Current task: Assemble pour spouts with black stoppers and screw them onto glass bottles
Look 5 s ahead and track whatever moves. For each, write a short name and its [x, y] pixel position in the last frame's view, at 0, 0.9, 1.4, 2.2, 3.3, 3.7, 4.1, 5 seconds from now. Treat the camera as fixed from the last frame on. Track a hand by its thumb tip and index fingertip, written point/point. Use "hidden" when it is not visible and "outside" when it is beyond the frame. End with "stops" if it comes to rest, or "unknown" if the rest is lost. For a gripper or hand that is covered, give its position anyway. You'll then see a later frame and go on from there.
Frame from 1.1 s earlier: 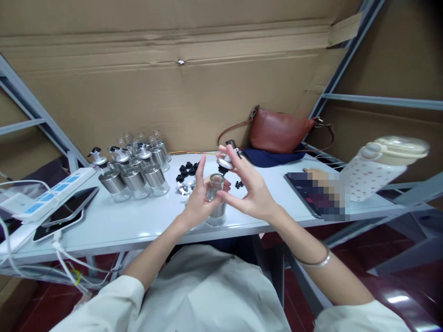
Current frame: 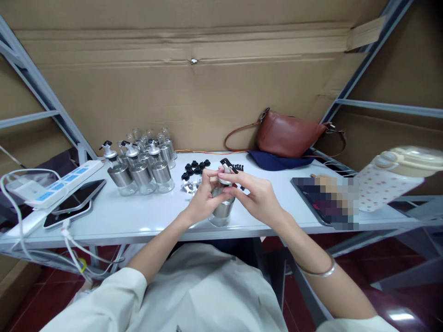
glass bottle with steel sleeve: [221, 207] [199, 207] [161, 182] [161, 176] stops
assembled silver and black pour spout: [226, 173] [197, 173] [152, 158] [152, 153] stops
silver pour spout body: hidden hidden hidden [220, 188] [234, 186] [236, 208] [230, 204] [222, 199]
left hand: [234, 194]/[221, 180] [205, 189]/[194, 173] [160, 166]/[149, 152] [160, 163]/[149, 145] [233, 186]/[230, 188] [238, 212]/[229, 210] [236, 212]/[230, 197] [233, 207]/[229, 191]
right hand: [228, 186]/[217, 178] [232, 200]/[229, 177] [233, 222]/[223, 208] [239, 232]/[219, 216] [235, 230]/[220, 216] [237, 231]/[221, 217] [237, 231]/[222, 218] [246, 206]/[240, 196]

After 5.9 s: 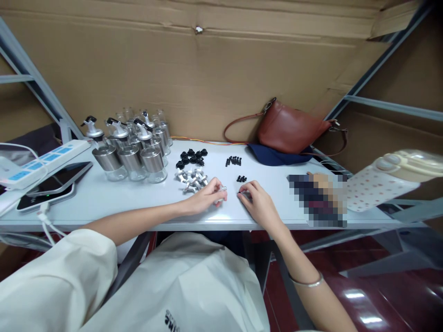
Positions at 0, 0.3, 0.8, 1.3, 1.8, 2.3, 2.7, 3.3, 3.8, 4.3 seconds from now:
silver pour spout body: [221, 192] [224, 193] [224, 192] [223, 192] [224, 194] [220, 194] [222, 198] [229, 193] [231, 200] [234, 191]
small black spout tip: [241, 193] [231, 191] [230, 190] [229, 192] [227, 194] hidden hidden hidden hidden hidden
left hand: [229, 192]/[221, 192] [230, 194]/[222, 194] [232, 194]/[222, 194] [229, 195]/[222, 195] [229, 198]/[224, 198] [231, 202]/[221, 201] [231, 199]/[222, 198] [231, 204]/[225, 193] [230, 213]/[232, 203] [216, 176]/[219, 170]
right hand: [241, 193]/[239, 193] [233, 192]/[233, 191] [234, 192]/[227, 189] [233, 194]/[225, 191] [230, 195]/[223, 193] [228, 202]/[221, 197] [225, 204]/[222, 196] [236, 190]/[233, 187] [236, 192]/[234, 194] [241, 186]/[236, 190]

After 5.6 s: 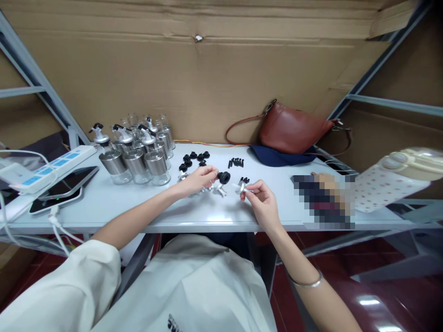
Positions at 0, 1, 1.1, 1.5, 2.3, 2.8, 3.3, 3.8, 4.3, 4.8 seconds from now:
silver pour spout body: [242, 189] [236, 192] [236, 192] [236, 190] [236, 193] [234, 197] [231, 200] stops
black ribbed stopper: [224, 177] [228, 188] [228, 188] [228, 187] [227, 191] [227, 198] stops
left hand: [218, 173]/[216, 179] [225, 185]/[221, 191] [224, 186]/[221, 191] [224, 185]/[223, 189] [228, 198]/[228, 188] [227, 205]/[226, 194] [226, 198]/[223, 199] [229, 204]/[224, 197] [231, 205]/[224, 198] [230, 198]/[224, 199]
right hand: [244, 190]/[249, 192] [239, 196]/[243, 196] [239, 196]/[243, 195] [238, 196]/[243, 194] [237, 197]/[241, 194] [237, 197]/[236, 198] [234, 204]/[231, 203] [235, 202]/[235, 204] [233, 199]/[236, 203] [232, 202]/[231, 206]

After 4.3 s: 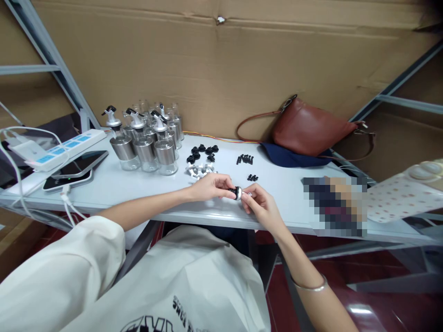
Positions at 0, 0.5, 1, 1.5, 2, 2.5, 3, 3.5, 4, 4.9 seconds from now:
silver pour spout body: [239, 194] [238, 194] [237, 196] [242, 191] [242, 192] [240, 193] [236, 202] [235, 205] [241, 184] [237, 183]
left hand: [239, 200]/[232, 193] [239, 192]/[232, 193] [239, 199]/[232, 194] [241, 190]/[235, 191] [241, 192]/[233, 189] [241, 196]/[235, 184] [235, 206]/[231, 194] [236, 210]/[231, 197] [238, 198]/[237, 188] [238, 198]/[243, 187]
right hand: [242, 194]/[244, 198] [240, 198]/[238, 202] [240, 197]/[243, 204] [247, 189]/[247, 196] [243, 190]/[241, 186] [241, 194]/[240, 187] [237, 203]/[238, 198] [237, 208]/[238, 203] [237, 200]/[247, 196] [242, 192]/[242, 193]

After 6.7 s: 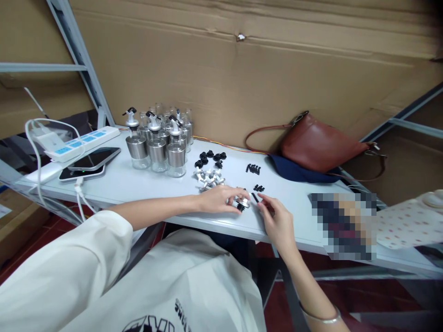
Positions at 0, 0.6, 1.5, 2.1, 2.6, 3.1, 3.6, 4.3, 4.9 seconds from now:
silver pour spout body: [244, 200] [251, 201] [252, 198] [253, 197] [253, 196] [254, 196] [254, 196] [252, 197] [250, 194]
black ribbed stopper: [240, 206] [243, 208] [246, 205] [246, 204] [246, 205] [247, 205] [248, 205] [246, 206] [248, 200]
left hand: [241, 215]/[250, 202] [241, 217]/[254, 211] [245, 213]/[253, 205] [245, 212]/[256, 206] [244, 211]/[255, 204] [244, 213]/[256, 206] [245, 212]/[255, 203] [244, 216]/[252, 204] [243, 206]/[256, 195]
right hand: [260, 202]/[256, 197] [258, 201]/[259, 202] [258, 201]/[258, 200] [259, 200]/[258, 201] [261, 199]/[260, 202] [263, 201]/[263, 205] [257, 204]/[260, 198] [250, 208]/[252, 199] [255, 204]/[256, 198]

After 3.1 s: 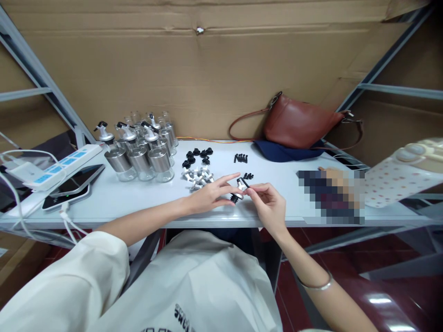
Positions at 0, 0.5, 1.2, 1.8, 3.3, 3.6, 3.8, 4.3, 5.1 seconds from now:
black spout lever cap: [244, 183] [243, 182] [238, 183] [237, 179] [233, 179] [233, 178] [234, 180] [233, 178] [234, 176]
left hand: [234, 205]/[244, 195] [234, 204]/[242, 193] [234, 208]/[240, 194] [232, 198]/[242, 185] [232, 196]/[243, 183] [233, 198]/[244, 183] [234, 201]/[246, 187] [227, 198]/[237, 192] [116, 122]/[119, 118]
right hand: [249, 190]/[250, 193] [244, 193]/[247, 187] [238, 199]/[239, 189] [242, 194]/[243, 187] [238, 197]/[239, 186] [238, 198]/[238, 186] [238, 201]/[239, 188] [231, 200]/[235, 193] [235, 194]/[229, 188]

